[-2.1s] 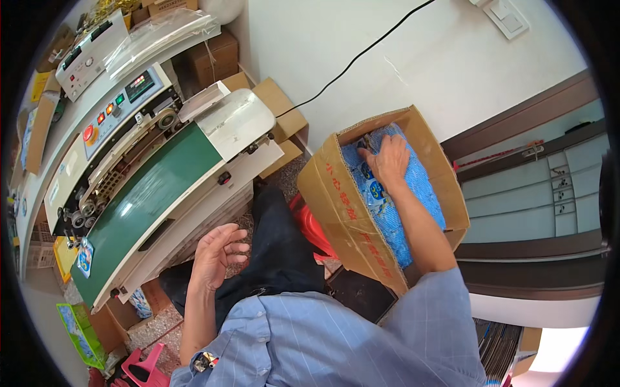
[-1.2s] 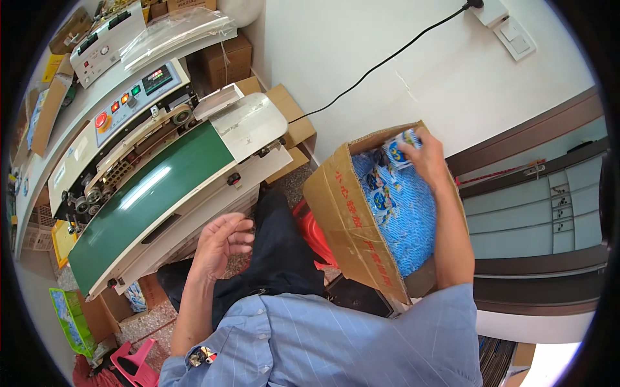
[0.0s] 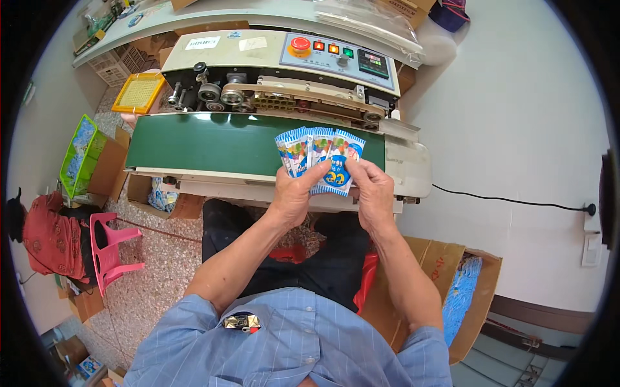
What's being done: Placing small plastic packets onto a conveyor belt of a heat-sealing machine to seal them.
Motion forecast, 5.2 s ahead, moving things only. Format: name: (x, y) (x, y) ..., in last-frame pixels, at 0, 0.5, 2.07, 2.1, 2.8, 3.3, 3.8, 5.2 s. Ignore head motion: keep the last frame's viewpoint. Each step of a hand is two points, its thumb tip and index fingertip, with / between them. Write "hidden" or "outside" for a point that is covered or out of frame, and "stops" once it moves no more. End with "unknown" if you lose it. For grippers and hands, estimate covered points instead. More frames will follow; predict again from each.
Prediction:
bunch of blue and white packets: (320, 160) (315, 146) (327, 143) (331, 143) (324, 144) (332, 147) (331, 144) (333, 150)
blue and white packet: (341, 163) (385, 154) (195, 109) (195, 109) hidden hidden hidden hidden
blue and white packet: hidden hidden hidden hidden (356, 138) (264, 123) (264, 123) hidden
blue and white packet: hidden hidden hidden hidden hidden (384, 157) (358, 140) hidden
left hand: (329, 166)/(327, 151) (330, 152)/(323, 137) (347, 148)/(339, 140) (350, 149)/(342, 141) (345, 150)/(338, 142) (347, 148)/(345, 145) (348, 147)/(342, 143) (345, 147)/(345, 154)
right hand: (351, 159)/(345, 162) (379, 155)/(378, 151) (371, 138)/(362, 138) (374, 139)/(364, 139) (372, 131)/(361, 136) (396, 156)/(389, 157) (376, 132)/(369, 138) (372, 135)/(367, 136)

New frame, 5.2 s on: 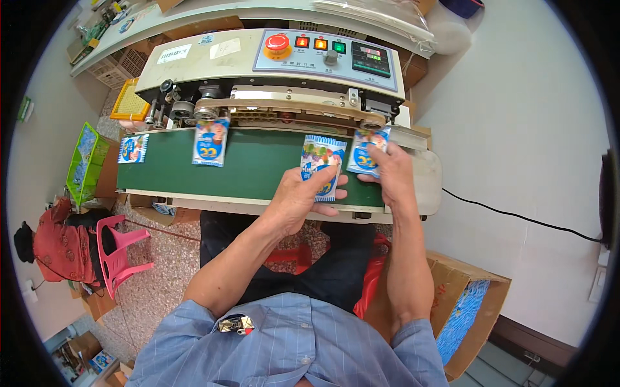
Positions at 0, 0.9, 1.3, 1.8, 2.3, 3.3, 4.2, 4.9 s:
bunch of blue and white packets: hidden hidden hidden hidden hidden (452, 288) (442, 339) (385, 290)
blue and white packet: (369, 150) (187, 141) (187, 141) hidden hidden hidden hidden hidden
blue and white packet: hidden (376, 154) (294, 143) (294, 143) (294, 143) hidden hidden hidden
blue and white packet: hidden (330, 178) (369, 176) (351, 155) (248, 145) (248, 145) hidden hidden
left hand: (335, 165)/(338, 169) (339, 168)/(344, 187) (373, 209)/(368, 211) (336, 235)/(340, 240) (319, 249)/(324, 250) (316, 260)/(321, 260) (470, 294)/(465, 310) (382, 309)/(399, 273)
right hand: (371, 144)/(366, 144) (386, 141)/(376, 146) (369, 177)/(360, 179) (349, 144)/(345, 146) (496, 270)/(494, 272) (451, 293)/(458, 295) (443, 351)/(467, 340) (384, 288)/(392, 265)

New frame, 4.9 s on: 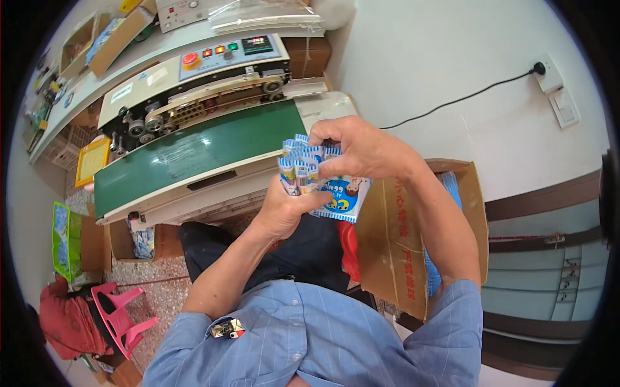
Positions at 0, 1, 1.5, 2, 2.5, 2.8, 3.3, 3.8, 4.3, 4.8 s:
bunch of blue and white packets: (323, 179) (249, 169) (246, 165) (245, 162) (233, 170) (234, 173) (256, 172) (257, 170) (257, 168) (242, 163)
blue and white packet: hidden hidden (282, 151) (283, 145) (287, 141) (285, 145) (287, 146) (288, 145) stops
left hand: (332, 199)/(331, 166) (251, 177)/(240, 159) unknown
right hand: (316, 171)/(313, 151) (281, 160)/(278, 156) (279, 151)/(274, 141) (284, 145)/(275, 139) (292, 138)/(283, 131) (287, 145)/(280, 135) (285, 155)/(281, 142) (277, 161)/(273, 149) (280, 160)/(273, 154) (294, 141)/(283, 138)

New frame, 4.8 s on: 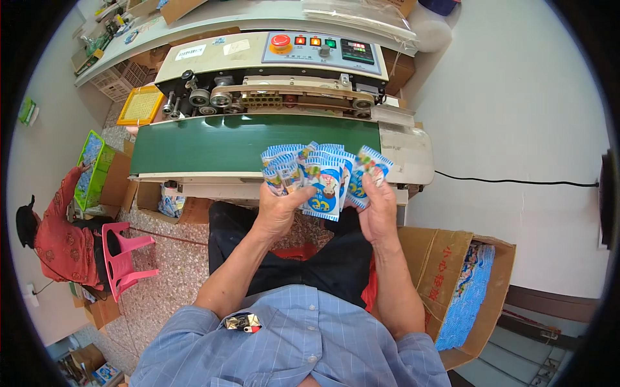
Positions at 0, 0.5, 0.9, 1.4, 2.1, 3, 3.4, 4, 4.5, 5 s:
bunch of blue and white packets: (310, 179) (297, 171) (302, 163) (311, 160) (301, 153) (305, 150) (305, 149) (298, 149) (296, 145) (300, 144)
blue and white packet: (367, 176) (378, 132) (324, 125) (324, 125) (324, 125) hidden hidden hidden hidden hidden
blue and white packet: hidden hidden hidden (380, 139) (305, 115) (305, 115) (305, 115) hidden hidden hidden
blue and white packet: hidden hidden hidden hidden hidden (364, 127) (293, 115) (293, 115) (293, 115) hidden
blue and white packet: hidden hidden hidden hidden hidden hidden (328, 158) (339, 157) (385, 139) (330, 120)
left hand: (314, 189)/(309, 165) (301, 182)/(294, 157) (306, 173)/(299, 147) (317, 171)/(310, 150) (307, 162)/(298, 141) (313, 158)/(303, 142) (316, 158)/(306, 143) (315, 160)/(305, 144) (307, 157)/(295, 141) (309, 156)/(297, 139)
right hand: (370, 175)/(358, 165) (377, 130)/(371, 128) (359, 128)/(354, 127) (389, 137)/(379, 136) (362, 143)/(352, 143) (374, 124)/(364, 130) (336, 164)/(339, 162) (356, 158)/(354, 160) (399, 141)/(393, 144) (369, 125)/(363, 125)

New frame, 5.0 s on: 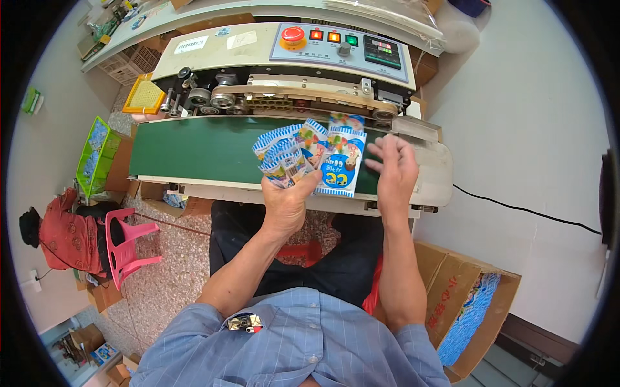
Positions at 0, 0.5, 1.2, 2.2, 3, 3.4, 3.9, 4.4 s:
bunch of blue and white packets: (310, 158) (304, 159) (314, 167) (305, 182) (313, 190) (309, 176) (307, 169) (319, 173)
blue and white packet: (341, 163) (409, 157) (309, 127) (309, 127) hidden hidden hidden hidden
blue and white packet: hidden (323, 149) (338, 155) (341, 135) (341, 135) (341, 135) hidden hidden
blue and white packet: hidden hidden hidden hidden (357, 189) (402, 148) (329, 130) (329, 130)
blue and white packet: hidden hidden hidden hidden hidden hidden (328, 174) (405, 158)
left hand: (318, 173)/(307, 151) (326, 179)/(321, 158) (329, 187)/(329, 160) (305, 193)/(324, 172) (325, 194)/(331, 183) (318, 180)/(319, 167) (319, 176)/(313, 160) (328, 181)/(332, 168)
right hand: (389, 139)/(382, 136) (411, 154)/(403, 148) (345, 167)/(338, 162) (368, 130)/(363, 138) (368, 187)/(363, 187) (411, 147)/(406, 150) (373, 143)/(368, 144) (406, 155)/(401, 153)

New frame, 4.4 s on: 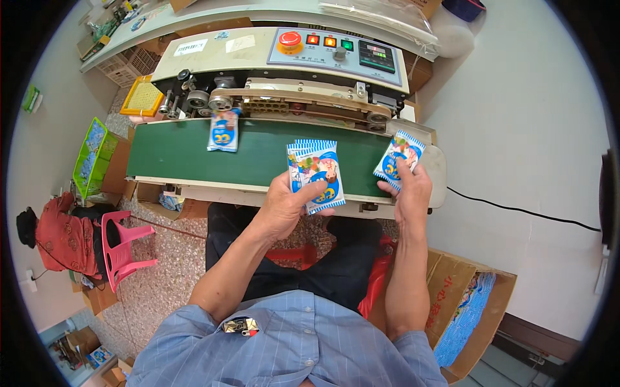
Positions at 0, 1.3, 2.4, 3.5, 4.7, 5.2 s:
bunch of blue and white packets: (316, 175) (311, 173) (327, 180) (330, 174) hidden hidden
blue and white packet: (399, 160) (185, 132) hidden hidden hidden hidden
blue and white packet: hidden (356, 143) (165, 137) hidden hidden hidden
blue and white packet: hidden hidden (351, 179) (308, 133) hidden hidden
blue and white packet: hidden hidden hidden (349, 174) (232, 131) (232, 131)
blue and white packet: hidden hidden hidden (314, 169) (389, 147) (299, 135)
left hand: (325, 183)/(329, 170) (319, 177)/(324, 168) (331, 186)/(327, 173) (335, 179)/(332, 168) (348, 212)/(352, 213) (330, 234)/(334, 234)
right hand: (401, 158)/(396, 156) (363, 132)/(354, 134) (361, 181)/(351, 182) (353, 173)/(345, 166) (389, 141)/(384, 141) (365, 161)/(362, 159)

